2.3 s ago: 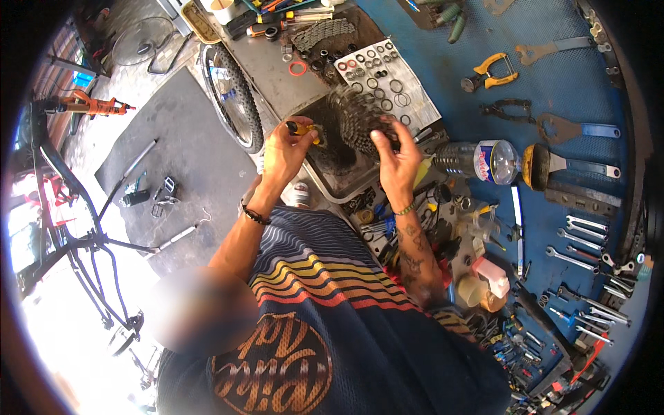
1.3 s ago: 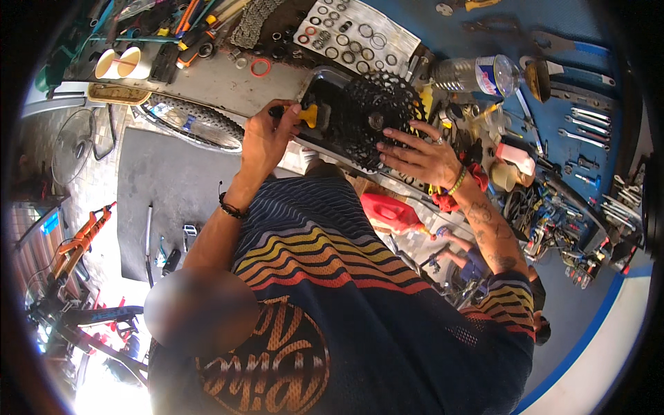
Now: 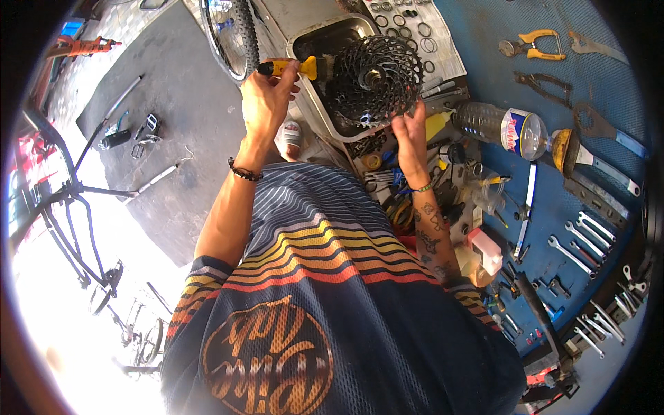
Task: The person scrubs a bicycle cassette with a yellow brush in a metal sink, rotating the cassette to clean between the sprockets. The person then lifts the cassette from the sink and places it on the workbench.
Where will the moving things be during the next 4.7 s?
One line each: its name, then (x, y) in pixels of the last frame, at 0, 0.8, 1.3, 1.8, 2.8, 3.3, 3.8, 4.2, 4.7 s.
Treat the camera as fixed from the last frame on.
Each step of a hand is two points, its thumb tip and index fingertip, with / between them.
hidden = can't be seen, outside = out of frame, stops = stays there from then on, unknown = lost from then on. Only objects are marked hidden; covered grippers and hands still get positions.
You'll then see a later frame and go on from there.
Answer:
yellow brush with black handle tip: (298, 68) (300, 73) (307, 73) (326, 70) (330, 89) (317, 96) (314, 95) (324, 93) (325, 104)
left hand: (295, 64)/(294, 65) (301, 70)/(299, 68) (309, 70)/(305, 69) (335, 68)/(327, 71) (342, 86)/(336, 89) (327, 99)/(328, 90) (332, 94)/(331, 86) (337, 96)/(339, 85) (341, 103)/(341, 97)
right hand: (397, 115)/(409, 94) (410, 94)/(404, 70) (407, 89)/(405, 58) (393, 86)/(393, 73) (376, 107)/(384, 89) (379, 102)/(390, 84) (379, 108)/(386, 87) (378, 117)/(380, 98) (376, 113)/(389, 94)

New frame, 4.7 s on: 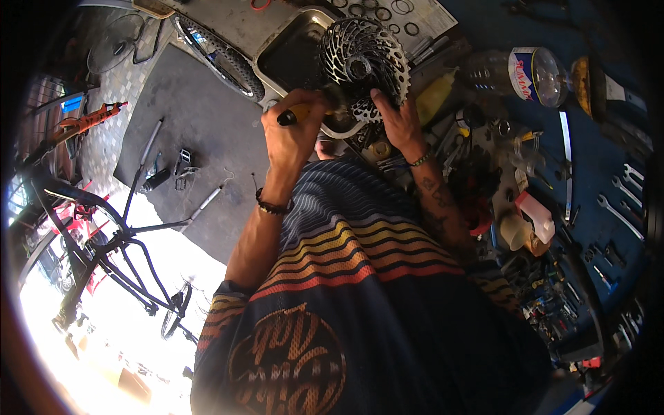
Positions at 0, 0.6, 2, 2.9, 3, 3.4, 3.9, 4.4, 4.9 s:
yellow brush with black handle tip: (307, 109) (326, 115) (313, 86) (295, 74) (305, 80) (291, 75) (309, 88) (305, 89) (299, 89)
left hand: (322, 103)/(321, 96) (334, 105)/(329, 96) (325, 78)/(322, 70) (311, 74)/(309, 67) (308, 72)/(305, 65) (311, 75)/(308, 67) (310, 76)/(308, 70) (314, 86)/(314, 80) (308, 79)/(306, 73)
right hand: (369, 98)/(378, 74) (368, 101)/(376, 76) (376, 92)/(367, 75) (377, 88)/(365, 71) (377, 89)/(364, 71) (377, 91)/(364, 76) (370, 87)/(371, 61) (378, 90)/(365, 75) (403, 74)/(376, 63)

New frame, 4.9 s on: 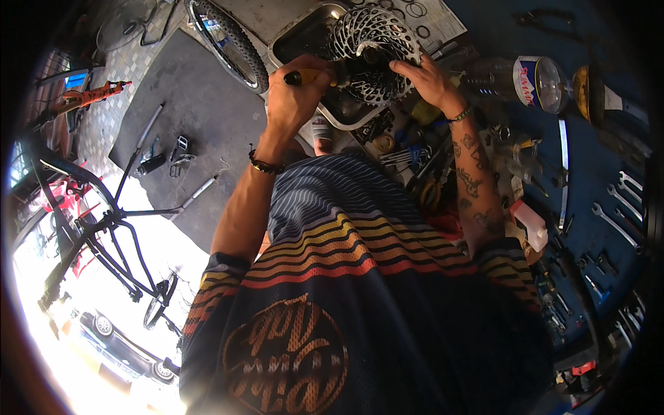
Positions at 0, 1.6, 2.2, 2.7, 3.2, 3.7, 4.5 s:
bicycle cassette: (373, 53) (363, 59) (358, 66) (366, 65) stops
yellow brush with black handle tip: (310, 77) (313, 78) (300, 87) (311, 85) (323, 95) (323, 96) (293, 64)
left hand: (320, 68)/(319, 62) (330, 71)/(330, 69) (313, 81)/(311, 76) (320, 80)/(315, 72) (322, 87)/(319, 81) (325, 84)/(321, 76) (303, 53)/(306, 56)
right hand: (410, 74)/(385, 61) (378, 81)/(375, 61) (374, 90)/(368, 76) (388, 93)/(374, 80) (392, 96)/(374, 81) (391, 95)/(375, 81) (383, 96)/(373, 82)

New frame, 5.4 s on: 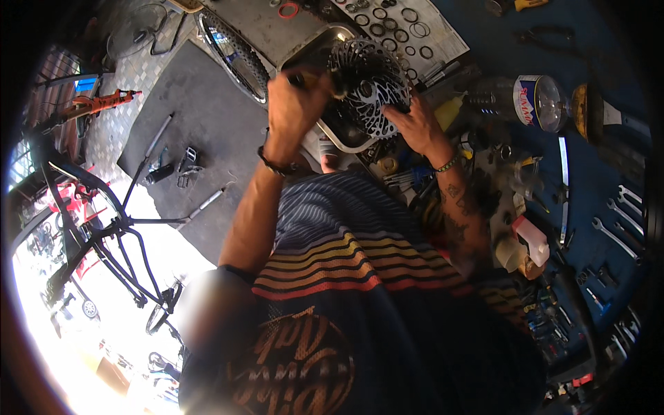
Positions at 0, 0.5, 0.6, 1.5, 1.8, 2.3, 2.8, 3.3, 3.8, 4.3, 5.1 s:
bicycle cassette: (369, 88) (375, 86) (377, 86) (380, 86) (376, 82) (386, 81) (381, 81) (379, 85) (376, 78) (381, 82) (380, 84)
yellow brush with black handle tip: (313, 81) (314, 92) (300, 74) (319, 103) (311, 103) (312, 88) (334, 93) (320, 91) (304, 85) (316, 106) (313, 107)
left hand: (325, 73)/(318, 71) (324, 77)/(322, 77) (312, 68)/(312, 69) (323, 94)/(325, 95) (319, 97)/(318, 93) (325, 90)/(319, 82) (344, 89)/(341, 82) (337, 95)/(336, 85) (312, 81)/(310, 76) (322, 108)/(323, 92) (325, 109)/(331, 96)
right hand: (384, 114)/(376, 96) (394, 115)/(382, 103) (397, 115)/(385, 105) (404, 109)/(390, 99) (392, 104)/(395, 76) (400, 88)/(399, 74) (402, 96)/(385, 88) (401, 102)/(384, 93) (388, 98)/(392, 61) (392, 91)/(395, 78) (396, 102)/(388, 88)

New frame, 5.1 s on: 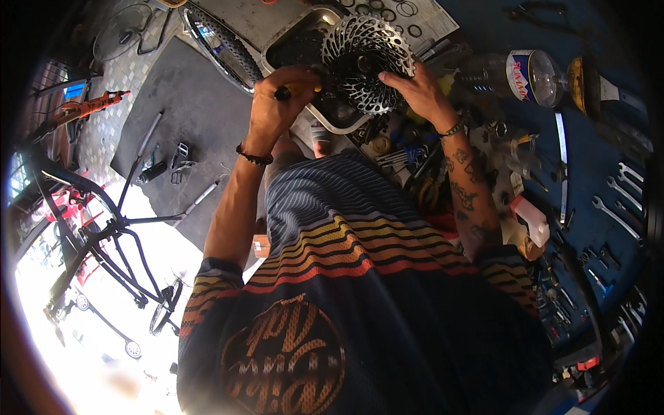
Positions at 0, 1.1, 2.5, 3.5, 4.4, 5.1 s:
bicycle cassette: (368, 64) (368, 64) (369, 64) (368, 65) (352, 52) (368, 64)
yellow brush with black handle tip: (300, 89) (303, 89) (302, 70) (300, 66) (285, 72) (291, 79)
left hand: (312, 91)/(317, 78) (319, 89)/(315, 76) (311, 57)/(322, 63) (318, 56)/(328, 60) (295, 65)/(305, 63) (307, 72)/(318, 70)
right hand: (386, 82)/(377, 68) (384, 82)/(375, 68) (387, 83)/(376, 71) (384, 80)/(369, 68) (365, 75)/(368, 39) (378, 81)/(383, 64)

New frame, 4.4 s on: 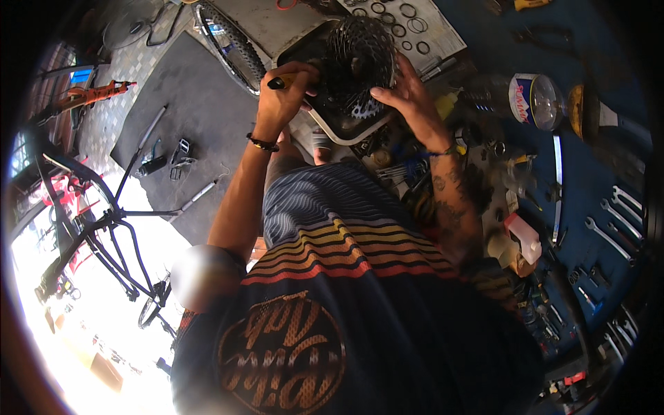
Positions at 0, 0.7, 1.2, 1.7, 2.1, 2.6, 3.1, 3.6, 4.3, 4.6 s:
bicycle cassette: (361, 65) (375, 77) (374, 79) (375, 79) (375, 79) (374, 80) (373, 79) (362, 70) (373, 79) (373, 77)
yellow brush with black handle tip: (294, 80) (300, 87) (301, 92) (299, 79) (319, 94) (319, 96) (327, 93) (299, 86) (308, 89) (312, 94)
left hand: (304, 74)/(314, 73) (315, 81)/(327, 80) (314, 87)/(324, 88) (310, 70)/(322, 76) (325, 78)/(338, 86) (332, 79)/(345, 85) (340, 77)/(352, 87) (311, 79)/(322, 83) (319, 79)/(327, 87) (324, 86)/(331, 96)
right hand: (372, 90)/(377, 54) (384, 95)/(390, 78) (384, 101)/(387, 82) (385, 98)/(385, 84) (382, 96)/(385, 81) (382, 97)/(379, 87) (381, 97)/(377, 87) (370, 85)/(376, 53) (383, 95)/(384, 78) (386, 92)/(383, 80)

